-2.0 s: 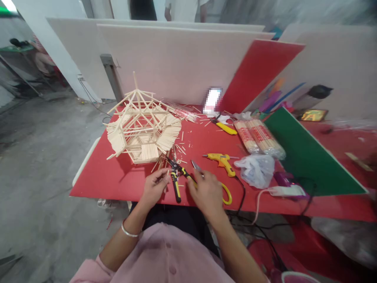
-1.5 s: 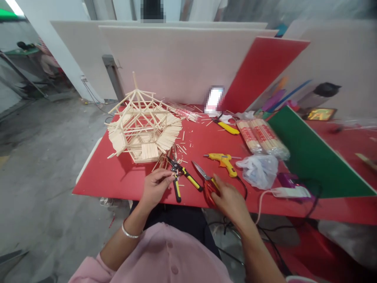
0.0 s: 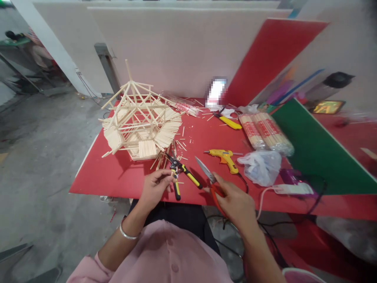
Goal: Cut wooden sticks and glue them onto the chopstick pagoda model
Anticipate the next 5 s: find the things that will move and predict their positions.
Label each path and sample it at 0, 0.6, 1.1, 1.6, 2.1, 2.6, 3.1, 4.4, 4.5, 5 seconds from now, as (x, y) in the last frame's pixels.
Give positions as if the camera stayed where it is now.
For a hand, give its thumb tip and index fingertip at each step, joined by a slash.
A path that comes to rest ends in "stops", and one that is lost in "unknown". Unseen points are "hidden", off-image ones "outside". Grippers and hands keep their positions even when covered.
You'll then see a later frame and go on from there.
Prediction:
yellow hot glue gun: (224, 156) (224, 156) (212, 148) (190, 133) (179, 134) (179, 134) (179, 133) (181, 132) (179, 133) (183, 135)
short wooden stick: (171, 174) (161, 164) (159, 157) (158, 153) (158, 154) (159, 154) (159, 155) (160, 155) (159, 155) (158, 152)
left hand: (174, 175)/(172, 176) (163, 166)/(161, 172) (161, 161)/(159, 167) (159, 157)/(159, 165) (160, 158)/(161, 164) (160, 158)/(161, 165) (161, 159)/(161, 166) (161, 159)/(162, 166) (160, 158)/(161, 164) (159, 156)/(160, 164)
right hand: (209, 188)/(212, 174) (229, 165)/(229, 161) unknown

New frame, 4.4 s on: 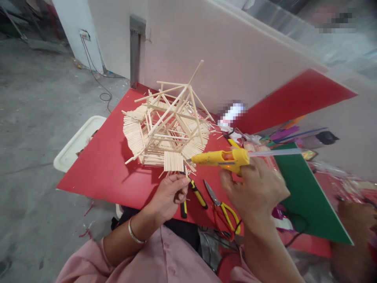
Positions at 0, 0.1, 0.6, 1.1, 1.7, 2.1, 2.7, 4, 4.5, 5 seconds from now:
yellow hot glue gun: (227, 160) (225, 159) (231, 164) (230, 162) (229, 163) (228, 163) (227, 163) (227, 163) (235, 158) (283, 204)
short wooden stick: (186, 172) (186, 172) (186, 169) (185, 168) (185, 168) (185, 169) (185, 169) (185, 169) (186, 172) (186, 188)
left hand: (190, 179)/(184, 184) (190, 178)/(184, 182) (190, 175)/(183, 182) (190, 171)/(185, 181) (188, 171)/(186, 176) (186, 171)/(188, 174) (191, 174)/(186, 183) (190, 172)/(184, 183) (191, 177)/(186, 180) (188, 185)/(183, 194)
right hand: (228, 165)/(234, 170) (227, 165)/(233, 169) (233, 168)/(237, 168) (224, 168)/(235, 171) (222, 169)/(234, 171) (223, 169)/(233, 169) (221, 169)/(233, 168) (222, 170)/(231, 168) (217, 172)/(240, 179) (276, 219)/(282, 214)

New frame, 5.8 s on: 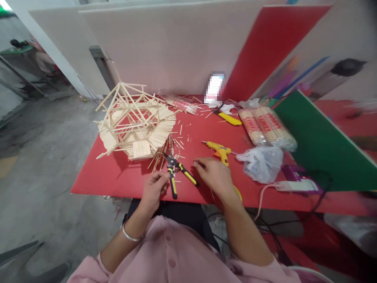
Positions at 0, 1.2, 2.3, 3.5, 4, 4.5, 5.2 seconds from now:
yellow hot glue gun: (220, 151) (220, 151) (220, 151) (219, 130) (197, 129) (180, 134) (179, 133)
short wooden stick: (168, 175) (164, 169) (156, 159) (152, 157) (151, 153) (153, 154) (153, 155)
left hand: (169, 173)/(165, 180) (163, 165)/(164, 175) (157, 161)/(159, 163) (152, 160)/(156, 165) (151, 155)/(156, 159) (155, 157)/(157, 162) (153, 158)/(158, 163)
right hand: (197, 163)/(194, 161) (169, 176)/(165, 173) (169, 167)/(166, 165) (203, 148)/(219, 146) (183, 144)/(202, 146) (179, 143)/(187, 141) (181, 141)/(186, 139)

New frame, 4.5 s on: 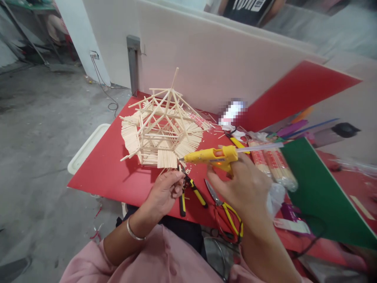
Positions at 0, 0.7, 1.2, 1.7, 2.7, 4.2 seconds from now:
yellow hot glue gun: (218, 156) (214, 155) (213, 155) (213, 155) (251, 175) (229, 175)
short wooden stick: (180, 168) (180, 170) (180, 170) (180, 170) (182, 177) hidden
left hand: (184, 173)/(182, 178) (183, 174)/(183, 179) (183, 175)/(182, 180) (183, 174)/(182, 179) (186, 181)/(180, 187) (169, 185)/(165, 183)
right hand: (214, 165)/(222, 166) (214, 164)/(220, 163) (214, 163)/(219, 163) (214, 163)/(219, 163) (239, 185)/(243, 190) (178, 189)/(179, 182)

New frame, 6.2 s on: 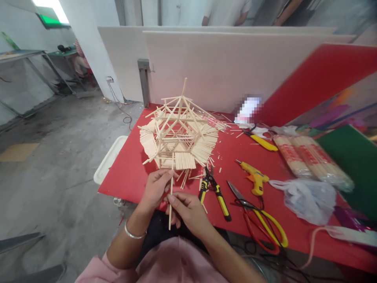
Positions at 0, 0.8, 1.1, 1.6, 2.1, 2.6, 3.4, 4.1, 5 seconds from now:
black and yellow snips: (210, 183) (210, 183) (210, 183) (210, 183) (210, 183) (209, 183) (220, 201) (235, 227) (231, 224)
long wooden stick: (171, 195) (174, 194) (175, 195) (176, 195) (176, 195) (188, 213) (219, 223) (212, 209) (216, 202)
left hand: (174, 170)/(177, 178) (175, 170)/(177, 175) (176, 170)/(179, 175) (176, 170)/(179, 175) (176, 170)/(179, 175) (193, 202)/(193, 209) (233, 210)/(225, 214) (228, 200)/(216, 207) (221, 203)/(219, 215)

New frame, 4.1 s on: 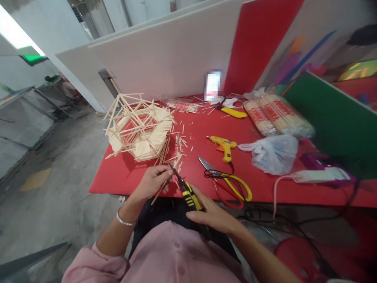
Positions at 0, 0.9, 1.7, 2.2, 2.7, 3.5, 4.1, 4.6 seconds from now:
black and yellow snips: (186, 191) (182, 189) (182, 190) (181, 189) (185, 187) (167, 191) (168, 180) (162, 174)
long wooden stick: (166, 181) (169, 175) (169, 176) (166, 176) (167, 172) (152, 170) (130, 170) (133, 171)
left hand: (175, 170)/(171, 179) (171, 175)/(172, 184) (175, 176)/(168, 188) (172, 175)/(166, 186) (171, 171)/(171, 177) (154, 171)/(155, 173) (131, 167)/(135, 170) (133, 157)/(137, 161)
right hand: (188, 214)/(181, 184) (182, 213)/(177, 187) (185, 214)/(180, 189) (186, 213)/(179, 186) (198, 206)/(181, 197) (189, 190)/(169, 204) (200, 197)/(175, 192) (190, 189)/(170, 183)

